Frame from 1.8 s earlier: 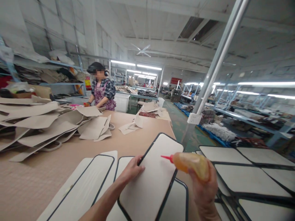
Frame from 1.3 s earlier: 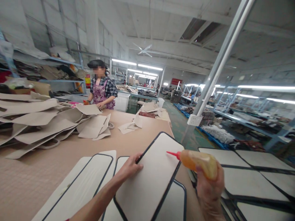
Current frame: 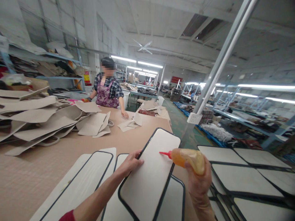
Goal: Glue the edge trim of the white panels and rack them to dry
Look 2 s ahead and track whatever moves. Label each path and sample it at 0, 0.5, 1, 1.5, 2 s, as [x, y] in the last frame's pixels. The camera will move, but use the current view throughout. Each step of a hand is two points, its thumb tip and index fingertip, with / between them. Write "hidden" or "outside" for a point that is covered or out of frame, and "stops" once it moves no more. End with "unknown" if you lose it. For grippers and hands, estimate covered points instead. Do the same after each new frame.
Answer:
glue squeeze bottle with red nozzle: [187, 159] [215, 181] [219, 174] [201, 177] [225, 165]
white panel with dark edge trim: [150, 175] [142, 168] [139, 170] [136, 169] [122, 183]
left hand: [144, 163]/[150, 155] [135, 162]/[141, 152] [130, 164]/[137, 155] [125, 168]/[127, 158] [114, 170]/[127, 158]
right hand: [184, 164]/[197, 157] [223, 179]/[220, 176] [226, 171]/[222, 169] [210, 175]/[205, 174] [232, 166]/[230, 154]

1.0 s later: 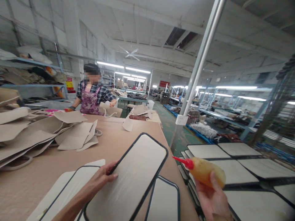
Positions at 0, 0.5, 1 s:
glue squeeze bottle with red nozzle: [205, 171] [191, 176] [208, 162]
white panel with dark edge trim: [129, 181] [127, 180] [110, 199]
left hand: [119, 176]/[126, 164] [114, 181]/[116, 169] [100, 186]/[116, 170]
right hand: [210, 167]/[208, 165] [198, 173]/[194, 173] [213, 162]/[211, 151]

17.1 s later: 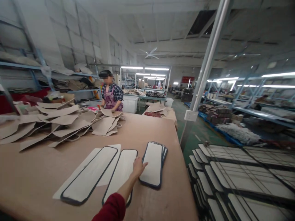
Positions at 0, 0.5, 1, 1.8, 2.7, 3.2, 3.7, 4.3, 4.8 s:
white panel with dark edge trim: [152, 164] [152, 165] [180, 189] [199, 200] [193, 204] [190, 200] [183, 190] [176, 185] [171, 182]
left hand: [145, 163]/[142, 158] [149, 156]/[147, 151] [172, 178]/[177, 183] [231, 202]/[233, 207] [233, 208]/[223, 204] [226, 202]/[218, 197] [210, 179]/[201, 178] [198, 167]/[188, 166] [194, 163]/[183, 163]

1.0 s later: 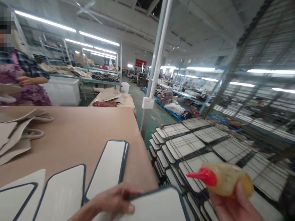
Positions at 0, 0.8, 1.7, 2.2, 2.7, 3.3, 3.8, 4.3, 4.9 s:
glue squeeze bottle with red nozzle: [224, 179] outside [268, 187] [274, 196] [279, 191] [262, 185] [260, 194] [258, 201] [252, 201]
white panel with dark edge trim: [145, 212] [168, 217] outside outside outside outside outside [128, 218] [120, 206]
left hand: [134, 206]/[142, 201] [192, 195]/[193, 197] outside/[193, 219] outside/[189, 217] [182, 202]/[168, 191] [165, 181]/[152, 180] [159, 176]/[146, 177] [153, 171]/[141, 173] [143, 163]/[137, 166]
right hand: [242, 177]/[232, 174] outside outside/[250, 153] outside/[249, 155] outside/[260, 157] [275, 195]/[259, 156] [273, 202]/[243, 165] [277, 213]/[240, 169] [265, 213]/[247, 177]

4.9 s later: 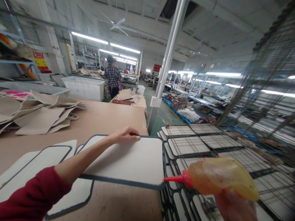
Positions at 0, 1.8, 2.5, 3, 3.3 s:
glue squeeze bottle with red nozzle: [219, 177] [209, 168] [206, 172] [204, 175] [205, 177]
white panel with dark edge trim: [121, 161] [126, 175] [132, 173] [136, 171] [138, 169]
left hand: [141, 139]/[137, 142] [142, 141]/[135, 143] [146, 136]/[140, 139] [147, 133]/[142, 136] [146, 133]/[142, 135]
right hand: [222, 181]/[224, 163] [209, 169]/[219, 163] [202, 174]/[214, 164] [204, 177]/[215, 165] [203, 179]/[215, 165]

